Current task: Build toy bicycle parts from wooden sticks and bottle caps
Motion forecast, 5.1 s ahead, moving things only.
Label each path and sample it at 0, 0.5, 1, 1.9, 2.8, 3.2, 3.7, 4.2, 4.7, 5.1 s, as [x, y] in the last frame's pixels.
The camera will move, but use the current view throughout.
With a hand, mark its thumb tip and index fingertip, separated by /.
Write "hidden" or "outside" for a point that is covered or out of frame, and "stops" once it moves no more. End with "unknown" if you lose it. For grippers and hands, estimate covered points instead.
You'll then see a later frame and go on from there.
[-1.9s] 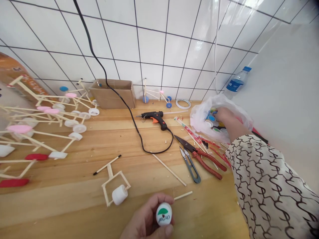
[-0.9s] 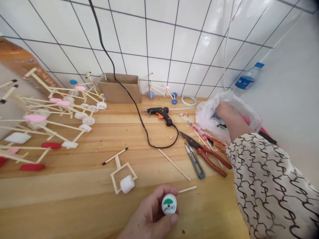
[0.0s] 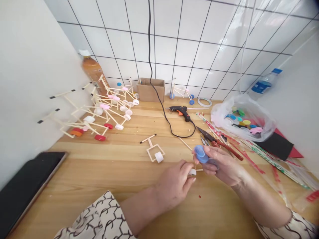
white bottle cap with green logo: [192, 173] [191, 177] [189, 183] [189, 183] [212, 158] [253, 118] hidden hidden hidden hidden
blue bottle cap: [199, 151] [188, 164] [187, 160] [179, 160] [184, 157] [190, 162] [189, 180] [187, 179] [187, 175] [188, 174]
blue bottle cap: [203, 157] [190, 169] [201, 163] [187, 159] [186, 161] [192, 168] [194, 184] [192, 176] [195, 173] [196, 176]
left hand: [193, 178]/[197, 170] [198, 176]/[196, 159] [193, 166]/[195, 154] [191, 165]/[189, 153] [188, 157]/[189, 155] [195, 163]/[195, 161] [196, 179]/[199, 176] [197, 188]/[198, 167] [195, 184]/[195, 171] [193, 183]/[195, 167]
right hand: [203, 149]/[195, 154] [192, 163]/[185, 170] [202, 165]/[195, 155] [193, 182]/[190, 170] [208, 150]/[203, 157] [260, 104]/[252, 103] [195, 206]/[182, 182] [193, 184]/[186, 176] [195, 178]/[192, 167] [197, 182]/[189, 170]

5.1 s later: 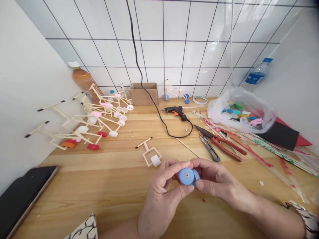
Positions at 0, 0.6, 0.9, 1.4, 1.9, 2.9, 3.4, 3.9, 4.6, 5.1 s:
blue bottle cap: [186, 176] [186, 173] [185, 169] [188, 173] [188, 175] [187, 178] [188, 178] [187, 176] [183, 173] [181, 174]
blue bottle cap: [195, 177] [193, 184] [193, 177] [192, 174] [192, 177] [191, 177] [193, 178] [192, 176] [190, 176] [204, 155]
left hand: [193, 185]/[193, 166] [190, 181]/[192, 168] [191, 176]/[193, 166] [193, 178]/[197, 165] [194, 179]/[201, 171] [183, 170]/[192, 182] [184, 171]/[191, 183] [184, 168]/[191, 185] [189, 172]/[194, 186] [184, 168]/[191, 172]
right hand: [196, 184]/[187, 171] [197, 188]/[185, 176] [193, 185]/[191, 171] [194, 183]/[186, 167] [193, 185]/[184, 172] [190, 194]/[185, 170] [196, 186]/[187, 169] [192, 184]/[184, 168] [195, 177]/[186, 168] [207, 154]/[199, 148]

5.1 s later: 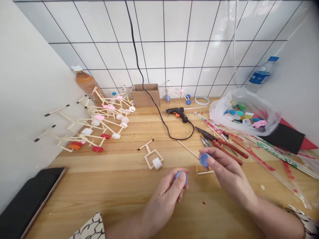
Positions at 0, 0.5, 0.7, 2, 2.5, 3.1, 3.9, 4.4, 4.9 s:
blue bottle cap: [181, 177] [188, 186] [188, 186] [182, 186] [184, 184] [183, 185] [181, 185] [185, 188] hidden
blue bottle cap: [204, 159] [198, 167] [196, 170] [188, 185] [188, 185] [188, 184] [186, 183] [190, 187] [199, 200]
flat-ended wooden stick: hidden hidden hidden hidden hidden hidden [218, 127] [223, 127] [205, 159]
short wooden stick: [205, 173] hidden hidden [204, 172] [204, 170] [199, 166] stops
left hand: [184, 173]/[191, 175] [191, 194]/[196, 192] [189, 192]/[196, 191] [195, 195]/[192, 182] [190, 192]/[190, 179] [190, 191]/[192, 179] [190, 191]/[191, 178] [193, 195]/[194, 179] [202, 205]/[200, 195]
right hand: [207, 159]/[200, 152] [201, 165]/[195, 160] [199, 168]/[194, 163] [207, 169]/[205, 174] [210, 168]/[208, 175] [214, 142]/[213, 146] [222, 132]/[223, 135] [223, 129]/[225, 130] [203, 157]/[204, 158]

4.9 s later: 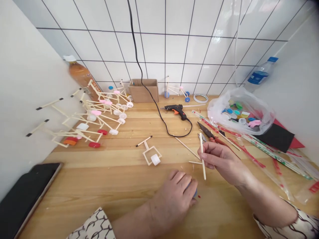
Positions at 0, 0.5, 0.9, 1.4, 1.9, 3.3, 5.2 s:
blue bottle cap: [195, 195] [191, 189] stops
flat-ended wooden stick: [203, 157] [191, 171] [190, 175] [186, 181] [185, 179] [181, 164] [177, 147]
left hand: [198, 199]/[196, 189] [192, 179]/[189, 183] [194, 180]/[190, 187] [191, 178]/[191, 184] [190, 177]/[189, 184] [182, 167]/[183, 174] [179, 151]/[180, 153]
right hand: [200, 155]/[202, 156] [189, 170]/[191, 171] [192, 159]/[193, 164] [188, 166]/[191, 172] [189, 166]/[191, 171] [209, 145]/[207, 151] unknown

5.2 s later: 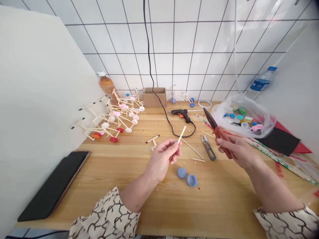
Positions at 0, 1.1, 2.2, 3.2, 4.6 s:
flat-ended wooden stick: [179, 140] [174, 141] [181, 147] [183, 148] [184, 148]
left hand: [181, 143]/[182, 146] [174, 142]/[173, 148] [179, 150]/[180, 156] [179, 149]/[180, 158] [181, 152]/[181, 159]

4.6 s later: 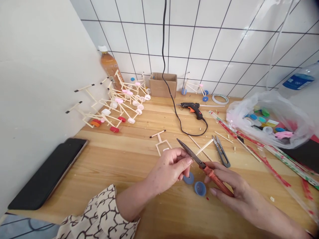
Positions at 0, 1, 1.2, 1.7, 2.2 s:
red-handled scissors: [208, 172] [208, 174] [209, 175] [208, 176] [217, 184]
left hand: [194, 158]/[192, 165] [196, 161]/[193, 168] [196, 162]/[195, 168] [195, 164]/[194, 173] [202, 171]/[200, 180]
right hand: [210, 188]/[204, 189] [215, 188]/[204, 181] [217, 190]/[206, 183] [221, 197]/[205, 188] [236, 209]/[226, 205]

